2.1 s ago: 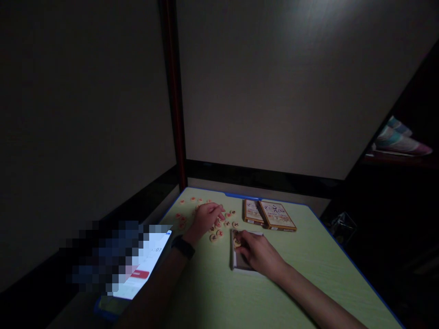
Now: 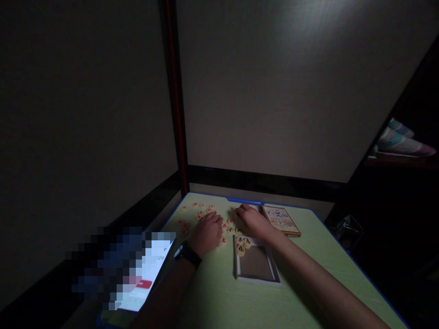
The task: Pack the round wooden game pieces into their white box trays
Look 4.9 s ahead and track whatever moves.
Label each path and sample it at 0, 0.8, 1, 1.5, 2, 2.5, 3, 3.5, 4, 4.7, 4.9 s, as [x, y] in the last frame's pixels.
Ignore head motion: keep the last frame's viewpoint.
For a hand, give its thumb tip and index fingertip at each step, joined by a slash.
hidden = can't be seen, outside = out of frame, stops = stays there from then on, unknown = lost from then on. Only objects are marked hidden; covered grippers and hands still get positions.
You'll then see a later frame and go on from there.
round wooden game piece: [237, 212] [248, 255] [248, 254] [248, 252] [248, 253] [249, 252] hidden hidden hidden hidden hidden
round wooden game piece: hidden hidden hidden hidden hidden [232, 226] [248, 248] stops
left hand: [220, 227]/[226, 221] [221, 226]/[223, 226] [221, 225]/[223, 227] [218, 224]/[223, 223] [218, 227]/[225, 223] [234, 230]/[233, 225] [250, 255]/[249, 251] [238, 251]/[242, 233] [232, 240]/[238, 230] [208, 214]/[213, 217] [217, 219]/[218, 224]
right hand: [242, 220]/[236, 218] [259, 260]/[252, 257] [255, 259]/[250, 256] [253, 258]/[250, 256] [257, 259]/[253, 254] [261, 255]/[255, 248] [263, 262]/[257, 255] [256, 256]/[252, 254] [254, 254]/[250, 253] [254, 246]/[253, 247] [252, 236]/[248, 234]

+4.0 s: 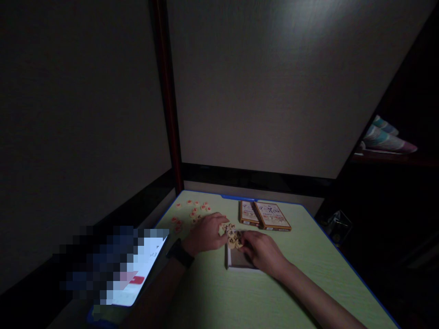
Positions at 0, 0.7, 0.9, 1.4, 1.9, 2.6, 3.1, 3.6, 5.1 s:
round wooden game piece: [231, 226] [231, 226] [231, 225] [230, 222] [235, 221] [234, 256] [232, 251] stops
left hand: [224, 235]/[231, 226] [202, 211]/[206, 214] [211, 216]/[212, 220] [212, 226]/[216, 225] [225, 229]/[230, 227] [227, 230]/[229, 227] [227, 231]/[231, 232] [225, 225]/[230, 215] [220, 239]/[232, 227]
right hand: [246, 249]/[243, 247] [246, 241]/[245, 241] [244, 231]/[240, 229] [236, 225]/[233, 230] [241, 221]/[235, 224] [239, 262]/[231, 261] [238, 256]/[228, 253] [240, 243]/[233, 237] [237, 256]/[228, 249]

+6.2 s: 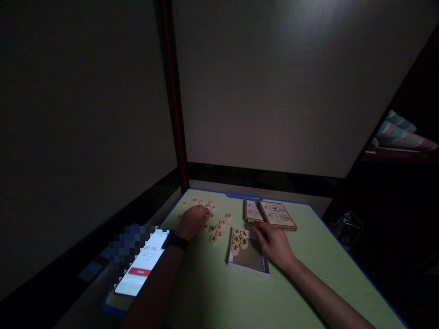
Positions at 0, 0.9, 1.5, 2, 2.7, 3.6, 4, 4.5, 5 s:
round wooden game piece: hidden [214, 219] [241, 238] [244, 254] [242, 251] [243, 254] [243, 254] [243, 254] hidden
round wooden game piece: hidden hidden hidden hidden [209, 215] [240, 232] [244, 243] [243, 246] [244, 251]
left hand: [206, 216]/[209, 216] [214, 224]/[214, 222] [242, 243]/[242, 237] [208, 208]/[210, 210] [210, 216]/[214, 212] [241, 239]/[242, 223] [245, 250]/[247, 229] [245, 251]/[241, 233] [235, 239]/[228, 235]
right hand: [255, 228]/[252, 230] [256, 227]/[251, 229] [245, 244]/[239, 236] [244, 261]/[243, 255] [250, 255]/[242, 251] [247, 242]/[240, 226] [244, 248]/[239, 240] [245, 251]/[236, 243] [244, 260]/[247, 255]

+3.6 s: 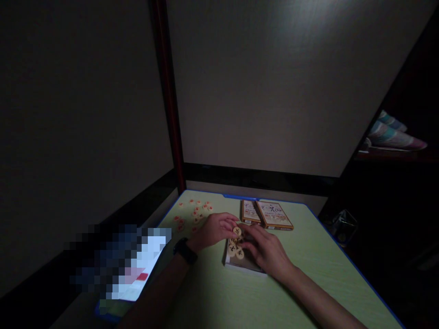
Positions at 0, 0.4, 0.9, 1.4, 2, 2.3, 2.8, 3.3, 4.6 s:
round wooden game piece: [237, 232] [241, 243] [240, 247] [241, 252] stops
left hand: [237, 239]/[239, 223] [241, 251]/[244, 229] [241, 251]/[237, 234] [231, 240]/[224, 236] [225, 242]/[223, 240] [222, 228]/[220, 228] [194, 207]/[194, 211] [195, 220]/[196, 218] [203, 217]/[204, 214]
right hand: [243, 242]/[237, 227] [240, 248]/[235, 241] [242, 251]/[233, 244] [240, 261]/[244, 255] [240, 259]/[237, 250] [239, 260]/[237, 251] [241, 242]/[242, 249] [243, 239]/[242, 245] [246, 236]/[246, 245]

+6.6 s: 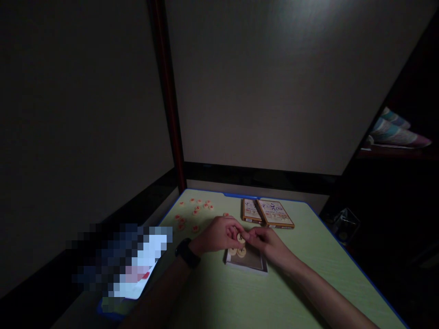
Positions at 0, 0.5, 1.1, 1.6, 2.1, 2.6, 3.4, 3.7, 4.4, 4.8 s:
round wooden game piece: [257, 244] [252, 262] [246, 261] [237, 260] stops
round wooden game piece: [241, 238] hidden hidden hidden hidden [242, 253] [240, 257] stops
left hand: [244, 249]/[244, 238] [228, 270]/[242, 228] [232, 277]/[244, 235] [234, 283]/[245, 237] [234, 282]/[245, 236] [232, 278]/[243, 240] [232, 276]/[244, 235] stops
right hand: [243, 235]/[251, 246] [255, 259]/[259, 268] [250, 259]/[251, 263] [245, 260]/[246, 268] [255, 262]/[247, 258] [235, 264]/[236, 258] [234, 272]/[234, 262] [237, 272]/[236, 263] [247, 271]/[239, 266] [247, 268]/[239, 267]

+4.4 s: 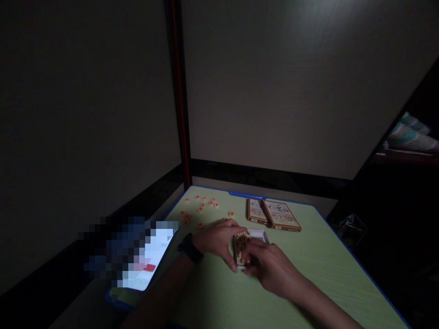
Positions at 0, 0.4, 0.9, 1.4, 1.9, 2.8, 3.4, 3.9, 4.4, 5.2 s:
round wooden game piece: hidden hidden hidden hidden hidden hidden [215, 226] [215, 226] [213, 226] [218, 235]
left hand: [236, 276]/[249, 236] [238, 277]/[250, 236] [238, 272]/[248, 232] [236, 271]/[248, 235] [235, 271]/[247, 234] [236, 275]/[249, 235] [213, 206]/[216, 209] [210, 230]/[218, 227] [212, 226]/[213, 227] [216, 243]/[222, 237]
right hand: [252, 271]/[244, 265] [253, 268]/[244, 266] [253, 258]/[244, 259] [249, 262]/[239, 266] [256, 256]/[248, 256] [253, 257]/[248, 253] [252, 254]/[249, 254] [254, 244]/[252, 247] stops

